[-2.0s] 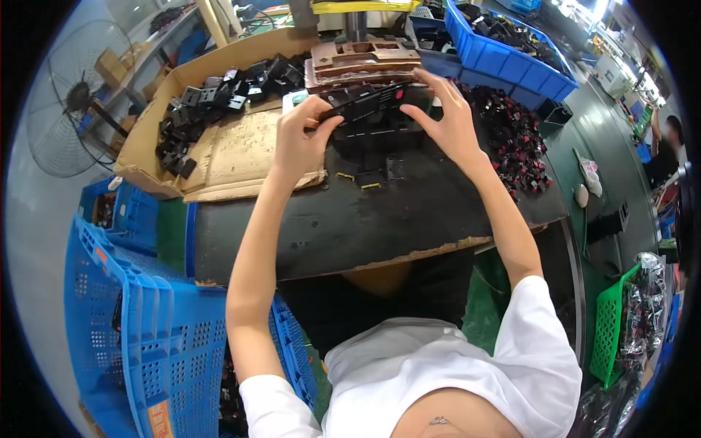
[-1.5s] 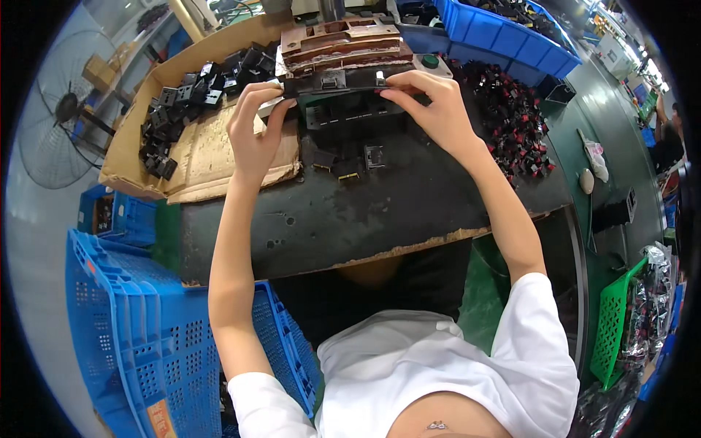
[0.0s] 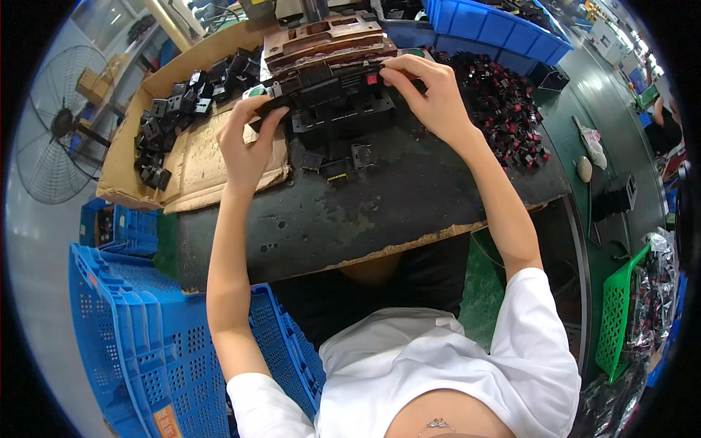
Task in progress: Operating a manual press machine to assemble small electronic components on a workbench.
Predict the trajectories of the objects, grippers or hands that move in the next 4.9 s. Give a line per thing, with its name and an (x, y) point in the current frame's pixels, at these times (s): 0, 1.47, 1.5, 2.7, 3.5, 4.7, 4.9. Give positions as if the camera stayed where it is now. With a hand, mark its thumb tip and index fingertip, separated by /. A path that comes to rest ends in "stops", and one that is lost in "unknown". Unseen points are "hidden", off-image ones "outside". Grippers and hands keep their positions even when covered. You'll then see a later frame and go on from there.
black socket faceplate with red switch: (323, 87) (75, 126) (42, 215) hidden hidden hidden hidden
black slotted faceplate: (342, 114) (342, 114) (342, 114) (335, 114) (334, 110) (339, 105) (310, 82)
left hand: (278, 108)/(267, 101) (136, 165)/(130, 135) (103, 195)/(91, 166) (223, 100)/(197, 108) (227, 93)/(203, 102) (242, 80)/(222, 80) (219, 93)/(200, 97)
right hand: (388, 74)/(387, 70) (407, 55)/(396, 76) (407, 54)/(396, 76) (361, 121)/(355, 110) (367, 109)/(361, 101) (378, 96)/(366, 89) (361, 75)/(334, 68)

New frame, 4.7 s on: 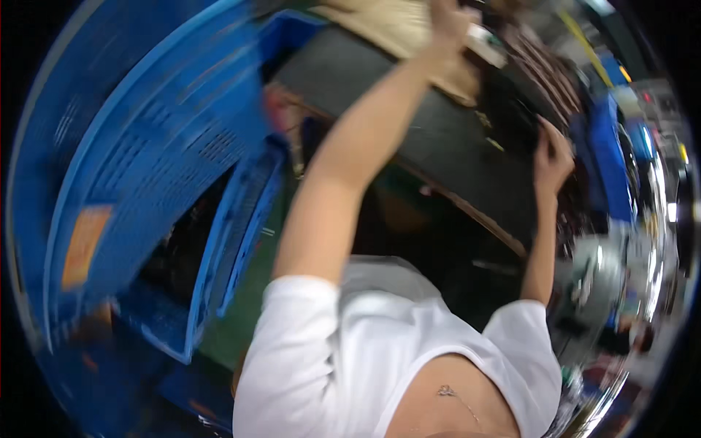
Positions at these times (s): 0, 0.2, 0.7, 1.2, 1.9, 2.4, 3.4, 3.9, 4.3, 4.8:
black slotted faceplate: (524, 107) (542, 84) (547, 55) (558, 68) stops
black square power socket: outside outside outside outside outside (558, 47) (554, 54) stops
left hand: (485, 16)/outside (460, 0)/outside (458, 4)/outside (450, 2)/outside (441, 7)/outside (543, 43)/(556, 35) (547, 51)/(552, 43) (549, 54)/(547, 46) outside (482, 105)/(481, 91)
right hand: (549, 132)/(548, 121) (560, 116)/(560, 97) (553, 72)/(551, 57) (583, 119)/(585, 115) (557, 157)/(564, 154) (561, 159)/(563, 153) (600, 150)/(595, 136) (600, 150)/(596, 135) (591, 147)/(588, 132) (590, 148)/(588, 135)

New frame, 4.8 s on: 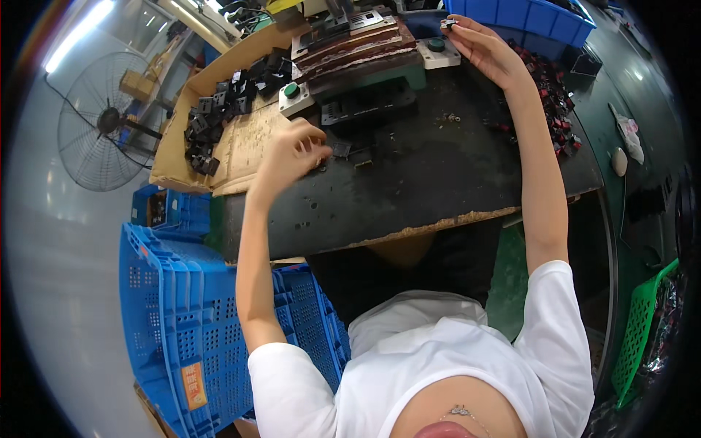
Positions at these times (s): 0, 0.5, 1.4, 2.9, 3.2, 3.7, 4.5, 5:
small black module with yellow edge: (341, 148) (335, 155) (311, 32) stops
red rocker switch: (447, 24) (438, 28) (428, 29) (425, 34) (427, 35) (432, 48) (382, 7) (384, 6)
left hand: (329, 147)/(320, 137) (343, 164)/(340, 145) (305, 34)/(301, 26) (307, 36)/(305, 29) (269, 37)/(270, 29) (294, 100)/(292, 90) stops
right hand: (460, 29)/(447, 21) (449, 30)/(435, 21) (441, 33)/(427, 21) (437, 36)/(423, 27) (439, 37)/(425, 23) (432, 58)/(426, 41) (379, 12)/(378, 2) (382, 9)/(382, 3)

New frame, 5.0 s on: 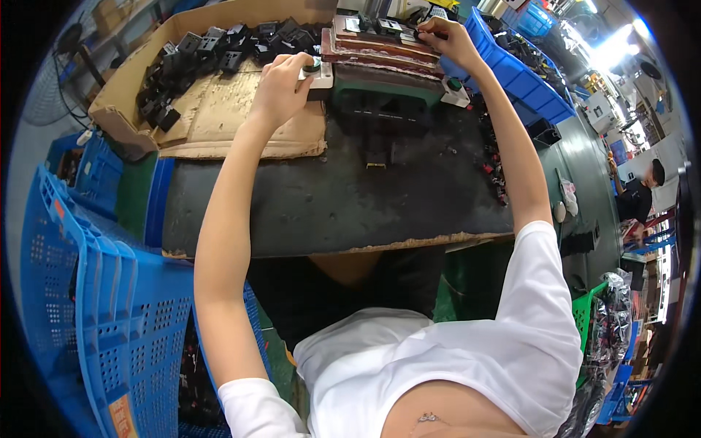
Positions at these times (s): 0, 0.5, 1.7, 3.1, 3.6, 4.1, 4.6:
right hand: (420, 35)/(422, 30) (419, 35)/(420, 32) (458, 86)/(453, 85) (414, 32)/(420, 27) (470, 80)/(467, 88) (466, 89)/(455, 86) (467, 90)/(451, 81)

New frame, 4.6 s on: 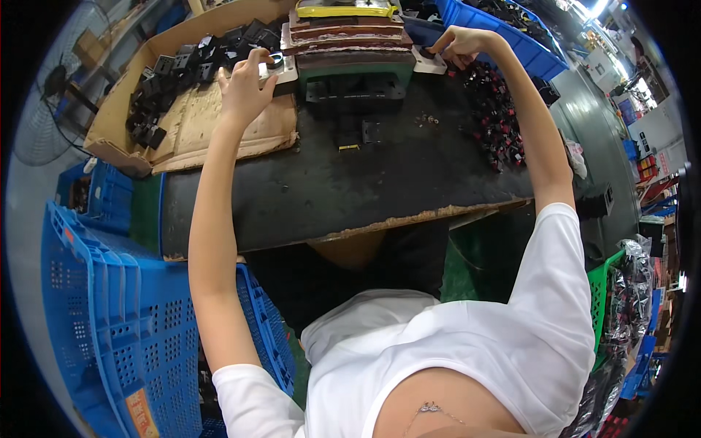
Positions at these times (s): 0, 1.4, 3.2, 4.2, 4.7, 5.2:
black slotted faceplate: hidden (336, 9) (342, 65) (348, 87) (352, 82) (340, 77)
black square power socket: hidden hidden (343, 58) (343, 86) (347, 77) (337, 73)
red rocker switch: hidden hidden (394, 57) (396, 82) (398, 72) (389, 73)
left hand: (272, 75)/(266, 55) (257, 55)/(236, 23) (305, 78)/(288, 77) (289, 61)/(297, 76) (308, 75)/(312, 75) (314, 81)/(304, 72)
right hand: (447, 56)/(430, 50) (337, 17)/(334, 4) (396, 73)/(401, 58) (403, 75)/(429, 100) (407, 66)/(423, 94) (397, 69)/(391, 91)

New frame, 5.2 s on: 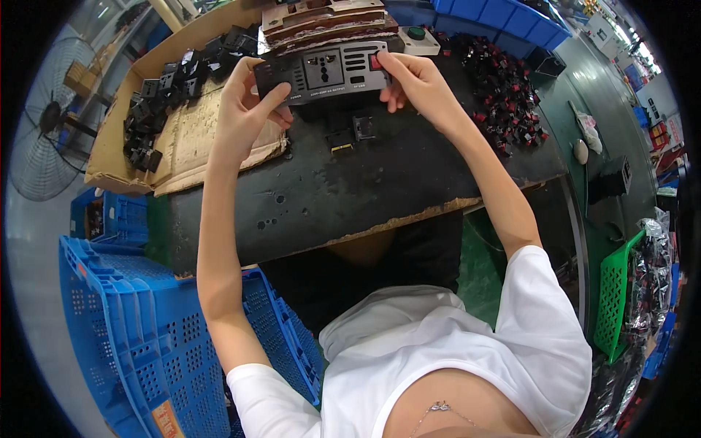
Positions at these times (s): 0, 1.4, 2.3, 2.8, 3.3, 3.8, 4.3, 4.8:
black slotted faceplate: (340, 91) (340, 91) (340, 91) (340, 91) (340, 91) (336, 91) (336, 91) (313, 8)
black square power socket: (323, 69) (310, 63) (307, 67) hidden hidden hidden hidden hidden
red rocker switch: (376, 61) (362, 57) (362, 58) hidden hidden hidden hidden hidden
black square power socket: hidden hidden hidden hidden hidden (190, 83) (213, 71) (186, 80)
left hand: (293, 84)/(281, 76) (320, 86)/(337, 106) (321, 90)/(329, 99) (34, 140)/(48, 119) (199, 75)/(187, 54) (190, 93)/(178, 75) (225, 78)/(197, 64) (202, 82)/(171, 80)
right hand: (381, 57)/(380, 81) (375, 62)/(362, 78) (375, 62)/(364, 80) (405, 42)/(367, 64) (357, 88)/(358, 97) (360, 92)/(361, 85) (358, 99)/(355, 87) (343, 12)/(329, 2)

